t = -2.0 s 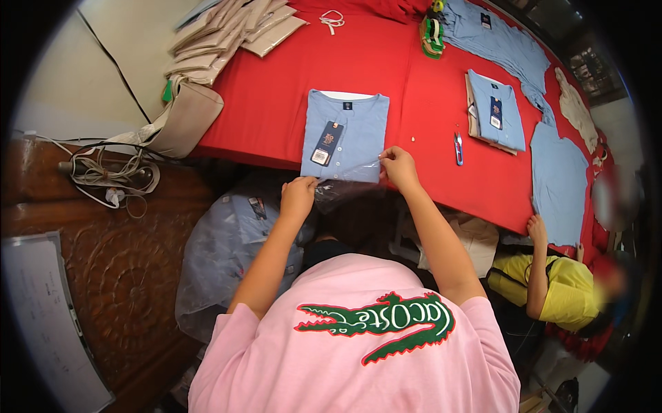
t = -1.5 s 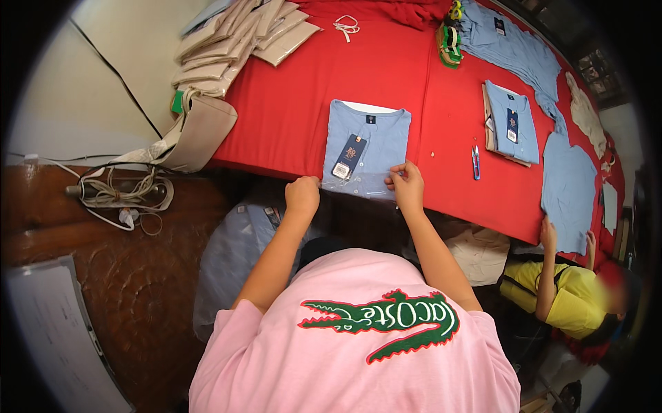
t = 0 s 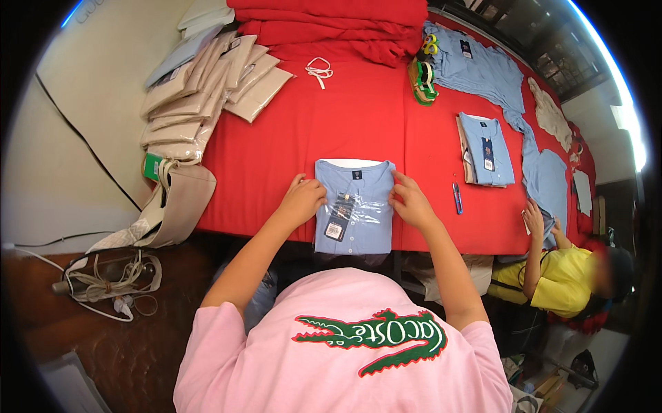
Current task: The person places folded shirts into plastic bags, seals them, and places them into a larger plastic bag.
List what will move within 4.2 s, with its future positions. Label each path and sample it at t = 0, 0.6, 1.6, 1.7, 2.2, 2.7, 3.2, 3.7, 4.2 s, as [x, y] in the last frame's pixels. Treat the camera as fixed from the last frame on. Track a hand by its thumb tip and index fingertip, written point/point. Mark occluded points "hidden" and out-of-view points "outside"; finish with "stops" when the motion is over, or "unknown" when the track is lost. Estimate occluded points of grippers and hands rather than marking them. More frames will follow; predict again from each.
folded light blue shirt: [354, 206] [354, 215] [362, 180] [355, 199] [383, 106] [364, 156] [366, 154] [367, 156] [369, 159]
small clear plastic bag: [354, 219] [354, 213] [368, 177] [363, 185] [386, 112] [363, 177] stops
left hand: [323, 201]/[320, 197] [327, 171]/[321, 171] [314, 168]/[312, 166] [315, 150]/[309, 145] [324, 130]/[324, 127] [319, 235]/[319, 229] [366, 165]/[370, 142] [365, 180]/[366, 151] [351, 200]/[348, 197]
right hand: [392, 201]/[395, 198] [397, 177]/[399, 174] [450, 180]/[455, 178] [467, 166]/[468, 164] [476, 150]/[480, 148] [408, 245]/[408, 238] [373, 180]/[381, 157] [386, 179]/[389, 162] [366, 229]/[363, 214]

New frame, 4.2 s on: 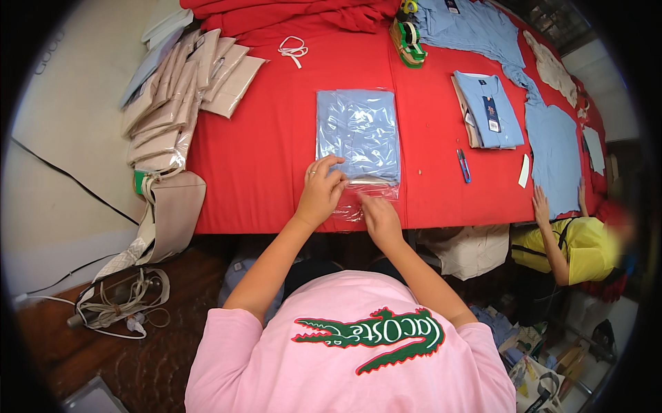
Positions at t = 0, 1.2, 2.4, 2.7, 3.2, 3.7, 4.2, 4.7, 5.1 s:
folded light blue shirt: [358, 135] [360, 136] [358, 144] [357, 143] [358, 137] [363, 134] [360, 134] [341, 124] [360, 149]
small clear plastic bag: [358, 153] [360, 155] [358, 144] [357, 143] [358, 137] [363, 135] [360, 134] [341, 124] [361, 149]
left hand: [345, 182]/[342, 179] [352, 190]/[370, 168] [327, 165]/[331, 176] [327, 154]/[326, 168] [364, 143]/[367, 118] [364, 147]/[365, 120] [342, 155]/[322, 138] [342, 143]/[347, 137] [150, 128]/[166, 117]
right hand: [367, 211]/[361, 194] [385, 205]/[387, 205] [399, 154]/[393, 159] [396, 150]/[395, 157] [367, 144]/[372, 120] [366, 145]/[371, 121] [381, 200]/[373, 162] [384, 149]/[369, 134] [395, 155]/[390, 150]

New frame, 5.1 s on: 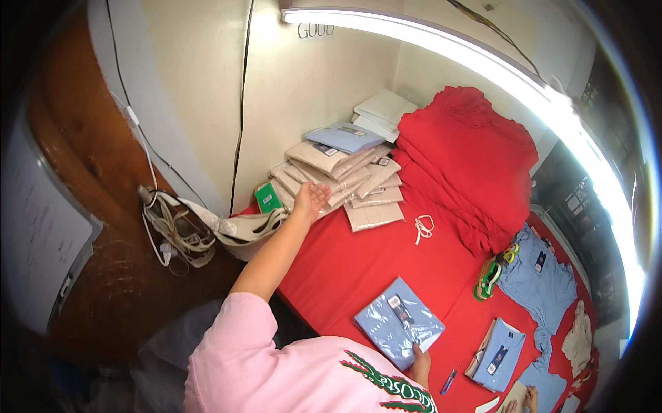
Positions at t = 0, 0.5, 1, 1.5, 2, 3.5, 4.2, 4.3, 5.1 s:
folded light blue shirt: [399, 323] [399, 331] [384, 321] [384, 324] [391, 321] [419, 354] outside outside outside
small clear plastic bag: [399, 323] [399, 331] [384, 321] [384, 324] [391, 321] [419, 354] outside outside outside
stack of bagged blue and beige shirts: [339, 148] [343, 143] [356, 136] [358, 134] [344, 132] [417, 356] outside outside outside
left hand: [309, 179]/[322, 184] [333, 141]/[336, 147] [355, 128]/[349, 143] [351, 136]/[348, 140] [319, 147]/[326, 146] [430, 322]/[423, 330] outside unknown
right hand: [415, 344]/[415, 339] [415, 354]/[417, 350] [390, 345]/[392, 341] [393, 345]/[396, 341] [411, 341]/[419, 334] [410, 373]/[422, 361] outside outside outside

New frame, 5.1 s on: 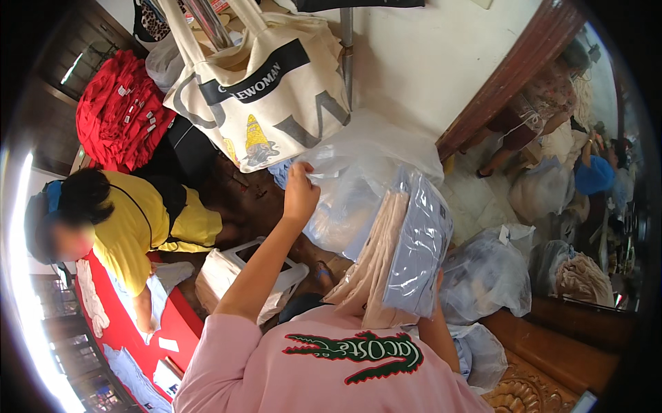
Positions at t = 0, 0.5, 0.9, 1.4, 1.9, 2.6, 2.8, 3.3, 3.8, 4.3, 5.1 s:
folded light blue shirt: [366, 232] [317, 211] [308, 224] [333, 227] hidden hidden hidden hidden hidden hidden hidden
small clear plastic bag: [366, 232] [317, 211] [308, 224] [333, 227] hidden hidden hidden hidden hidden hidden hidden
stack of bagged blue and beige shirts: [403, 248] [358, 227] [347, 236] [371, 249] [371, 215] [331, 233] [339, 229] [354, 182] [329, 208] hidden hidden
large translucent plastic bag: [364, 181] [316, 193] [311, 179] [352, 184] [333, 199] [342, 173] [330, 169] [331, 194] [330, 197] [359, 155] [354, 174]
left hand: [311, 184]/[307, 170] [234, 224]/[229, 232] [238, 175]/[219, 161] [310, 173]/[314, 160] [288, 307]/[291, 303] [260, 275]/[260, 237] [237, 292]/[237, 249] [248, 254]/[243, 206] [238, 238]/[214, 179] [267, 180]/[261, 135] [267, 308]/[268, 296]
right hand: [432, 248]/[409, 237] [398, 235]/[373, 224] [389, 243]/[366, 233] [416, 256]/[392, 244] [410, 222]/[381, 210] [370, 217]/[347, 207] [366, 207]/[341, 201] [376, 176]/[394, 163] [374, 260]/[365, 201] [416, 112]/[409, 103] [376, 148]/[390, 111]

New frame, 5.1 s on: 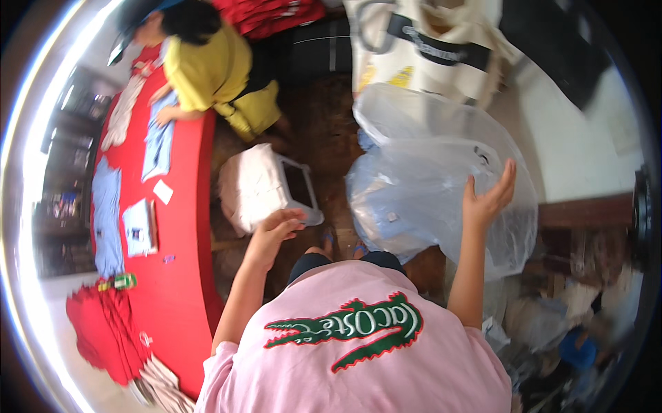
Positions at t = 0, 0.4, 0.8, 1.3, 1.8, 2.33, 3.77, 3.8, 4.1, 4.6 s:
large translucent plastic bag: [440, 181] [416, 189] stops
small stack of bagged beige shirts: hidden [158, 373] [158, 373] [164, 361] [163, 359] [177, 357] [182, 337] [179, 336] [174, 300] [436, 264]
left hand: [295, 221]/[302, 213] [245, 251]/[244, 238] [177, 358]/[177, 352] [171, 373]/[173, 370] [174, 370]/[176, 372] [197, 351]/[200, 347] [192, 351]/[193, 345] [190, 350]/[189, 345] [178, 314]/[178, 297] [383, 215]/[395, 197]
right hand: [477, 176]/[511, 161] [352, 185]/[358, 158] [184, 259]/[171, 245] [156, 338]/[159, 335] [150, 344]/[153, 344] [149, 347]/[144, 338] [204, 336]/[197, 314] [203, 337]/[197, 312] [202, 314]/[200, 285] [476, 286]/[451, 257]

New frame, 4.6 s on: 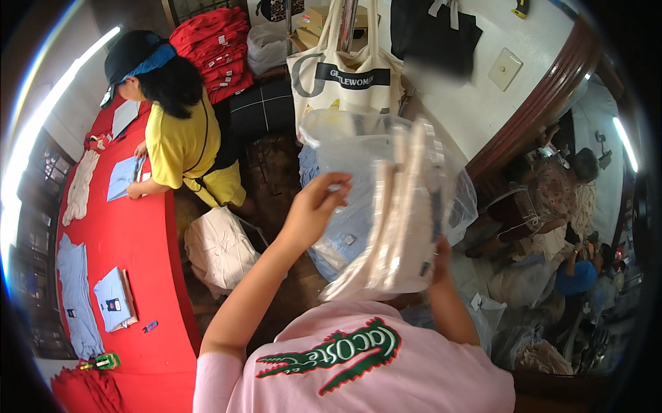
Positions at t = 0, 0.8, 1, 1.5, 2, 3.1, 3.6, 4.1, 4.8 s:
large translucent plastic bag: [367, 181] [361, 200] [363, 203] [375, 204] [371, 212] stops
small stack of bagged beige shirts: [398, 217] [370, 231] [357, 210] [386, 212] hidden hidden hidden hidden hidden
large stack of bagged beige shirts: outside outside outside outside outside outside outside outside [181, 405]
bagged beige shirt: hidden hidden hidden hidden hidden outside outside [170, 380] [385, 162]
left hand: [345, 192]/[349, 180] [305, 253]/[301, 261] [327, 239]/[315, 250] [323, 227]/[331, 228] [242, 307]/[219, 276] outside outside outside outside/[197, 405]
right hand: [440, 233]/[409, 223] [399, 224]/[382, 223] [382, 200]/[377, 201] [417, 203]/[417, 200] [297, 292]/[287, 276] outside outside [172, 377]/[173, 371] [412, 177]/[421, 159]

